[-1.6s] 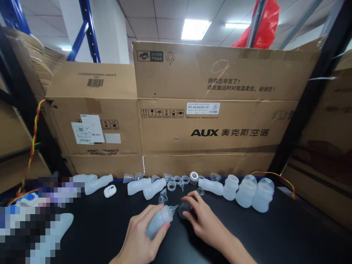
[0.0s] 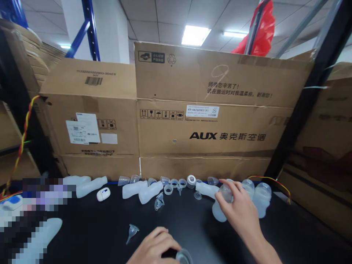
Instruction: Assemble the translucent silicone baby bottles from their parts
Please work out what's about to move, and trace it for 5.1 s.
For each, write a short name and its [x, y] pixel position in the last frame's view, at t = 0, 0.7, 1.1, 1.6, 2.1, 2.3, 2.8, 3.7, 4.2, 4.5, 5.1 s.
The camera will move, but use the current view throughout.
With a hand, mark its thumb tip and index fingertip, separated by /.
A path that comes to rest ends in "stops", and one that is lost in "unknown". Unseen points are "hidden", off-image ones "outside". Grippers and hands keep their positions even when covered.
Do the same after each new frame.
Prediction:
translucent baby bottle with nipple: [221, 208] [244, 208] [249, 212] stops
clear dome bottle cap: [226, 192] [243, 197] [253, 199] stops
clear screw collar ring: hidden [172, 241] [171, 237] [175, 225] [175, 225] [175, 225] [175, 225] [175, 225] [175, 225] [175, 225] [177, 204]
translucent silicone bottle body: [207, 190] [207, 190] [207, 190] [207, 190] [207, 190] [207, 190] [206, 189] [194, 202] [190, 205] [191, 206] [184, 205]
right hand: [219, 190]/[220, 181] [226, 189]/[223, 183] [170, 250]/[168, 227] [175, 237]/[170, 217] [195, 202]/[193, 187] [201, 198]/[196, 184] [206, 194]/[196, 193] [193, 207]/[189, 189] [192, 208]/[186, 195] [191, 209]/[187, 197] [179, 209]/[178, 198]

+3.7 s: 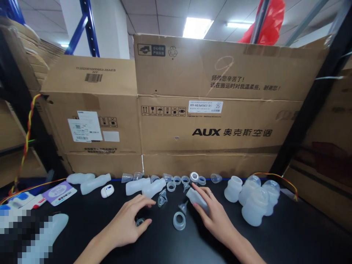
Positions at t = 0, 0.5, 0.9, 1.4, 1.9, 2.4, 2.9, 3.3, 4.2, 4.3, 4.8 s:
clear screw collar ring: [179, 221] [179, 221] [179, 221] [180, 200] [178, 204] [167, 226] [173, 230] [157, 211] [163, 226] [164, 223] [165, 218]
translucent silicone bottle body: [197, 199] [194, 202] [194, 203] [188, 203] [188, 203] [188, 203] [188, 203] [188, 208] [178, 237] [180, 231] [183, 228]
clear silicone nipple: [183, 208] [183, 208] [183, 208] [183, 208] [175, 216] [167, 224] [175, 229] [156, 210] [153, 223] [155, 222] [156, 216]
left hand: [147, 219]/[155, 207] [152, 221]/[154, 214] [153, 218]/[157, 218] [155, 217]/[158, 219] [155, 217]/[159, 217] [171, 237]/[174, 214] [177, 237]/[182, 218] [161, 213]/[160, 207] [167, 223]/[167, 222] [169, 237]/[168, 212] [165, 234]/[162, 197]
right hand: [196, 203]/[192, 185] [195, 204]/[189, 191] [194, 205]/[190, 193] [182, 205]/[181, 195] [180, 205]/[178, 202] [173, 224]/[170, 227] [185, 224]/[181, 232] [189, 209]/[188, 195] [183, 241]/[177, 219] [183, 231]/[182, 210] [183, 228]/[182, 215]

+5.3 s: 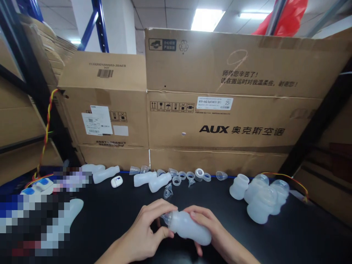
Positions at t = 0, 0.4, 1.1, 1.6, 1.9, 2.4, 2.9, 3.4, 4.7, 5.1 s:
clear screw collar ring: [172, 220] [173, 209] [173, 210] [175, 217] [179, 208] [212, 183] [222, 180] stops
translucent silicone bottle body: [191, 228] [190, 227] [186, 233] [187, 242] [182, 232] [210, 193] [220, 190] stops
clear silicone nipple: [166, 217] [168, 203] [169, 203] [171, 210] [178, 199] [213, 177] [224, 174] stops
left hand: [172, 232]/[179, 215] [167, 215]/[172, 196] [174, 216]/[169, 195] [173, 222]/[164, 206] [169, 210]/[166, 206] [161, 204]/[158, 210] [167, 207]/[158, 219] [169, 205]/[164, 220] [172, 213]/[174, 218] [171, 212]/[174, 217]
right hand: [190, 212]/[181, 217] [190, 207]/[177, 218] [188, 228]/[176, 217] [197, 241]/[174, 221] [190, 241]/[181, 196] [209, 194]/[220, 175] [194, 210]/[187, 193] [178, 229]/[168, 225] [177, 243]/[171, 233] [175, 227]/[173, 227]

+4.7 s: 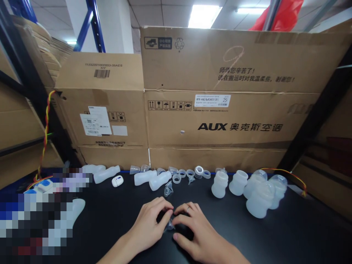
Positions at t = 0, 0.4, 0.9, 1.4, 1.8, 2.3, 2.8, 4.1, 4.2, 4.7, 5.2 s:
clear silicone nipple: [169, 224] [171, 219] [183, 206] [183, 195] [181, 202] [178, 212] [175, 204] [170, 215] [170, 214] [166, 209] [136, 176]
clear screw collar ring: [177, 178] [177, 178] [177, 178] [177, 178] [176, 177] [176, 212] [177, 204] [176, 215] [176, 214] [172, 211] [142, 176]
left hand: [172, 210]/[174, 215] [171, 209]/[174, 213] [168, 211]/[172, 212] [168, 215]/[173, 214] [167, 217]/[173, 213] [171, 223]/[170, 211] [173, 212]/[177, 208] [178, 227]/[181, 205] [177, 226]/[180, 202] [162, 202]/[162, 213] [138, 178]/[137, 188]
right hand: [177, 238]/[172, 229] [175, 223]/[173, 223] [184, 208]/[183, 209] [183, 199]/[180, 203] [179, 180]/[177, 181] [180, 219]/[178, 218] [182, 214]/[175, 211] [176, 238]/[167, 219] [176, 228]/[166, 219] [183, 209]/[181, 202] [154, 202]/[148, 182]

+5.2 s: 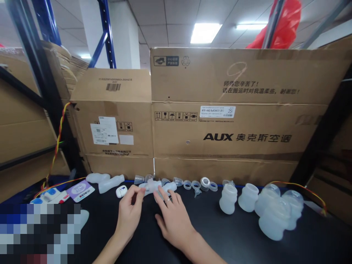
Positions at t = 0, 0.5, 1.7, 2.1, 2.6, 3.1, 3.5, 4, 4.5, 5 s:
clear silicone nipple: [142, 188] [150, 190] hidden hidden hidden hidden hidden [151, 196] [155, 186] [154, 194]
clear screw collar ring: [149, 188] [156, 188] [144, 192] [149, 202] [153, 198] [153, 200] [153, 201] [155, 199] [158, 192] [157, 198]
translucent silicone bottle body: [167, 191] [165, 203] [169, 207] [165, 211] [166, 208] [167, 211] [167, 210] [168, 214] [168, 211] [170, 211]
left hand: [145, 190]/[143, 200] [155, 197]/[153, 203] [144, 185]/[139, 203] [152, 189]/[151, 201] [154, 193]/[157, 192] [155, 199]/[156, 192] [155, 197]/[157, 194] [155, 205]/[158, 188] [158, 199]/[156, 185] [159, 198]/[160, 190]
right hand: [160, 217]/[154, 194] [172, 229]/[167, 210] [179, 221]/[178, 205] [175, 225]/[174, 206] [174, 224]/[171, 208] [171, 221]/[173, 205] [175, 225]/[168, 213] [174, 208]/[167, 214] [175, 218]/[173, 207] [170, 220]/[174, 206]

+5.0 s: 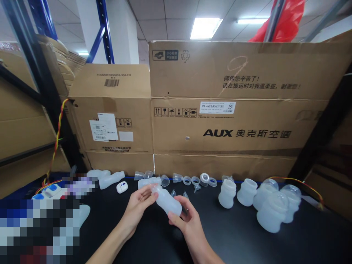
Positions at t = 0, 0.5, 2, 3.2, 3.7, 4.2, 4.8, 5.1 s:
clear silicone nipple: [153, 188] [154, 193] [211, 182] stops
clear screw collar ring: [157, 192] [158, 196] [210, 188] [213, 187] stops
translucent silicone bottle body: [169, 205] [173, 211] [209, 200] stops
translucent silicone bottle body: [147, 183] [147, 183] [150, 184] [176, 213] [176, 212] [167, 218] stops
clear screw collar ring: [187, 180] [187, 180] [187, 180] [187, 180] [187, 180] [187, 180] [188, 180] [177, 167]
clear silicone nipple: [185, 195] [185, 195] [185, 195] [185, 195] [186, 203] [179, 211] [183, 214] [184, 214]
left hand: [159, 192]/[160, 185] [158, 198]/[161, 188] [149, 194]/[150, 183] [173, 239]/[176, 207] [159, 219]/[171, 200] [163, 191]/[171, 188] [191, 185]/[187, 182] [180, 170]/[179, 171]
right hand: [170, 213]/[174, 200] [180, 202]/[167, 224] [206, 196]/[210, 184] [192, 215]/[182, 206] [185, 227]/[177, 210] [184, 234]/[172, 221] [189, 234]/[177, 226] [191, 232]/[178, 223]

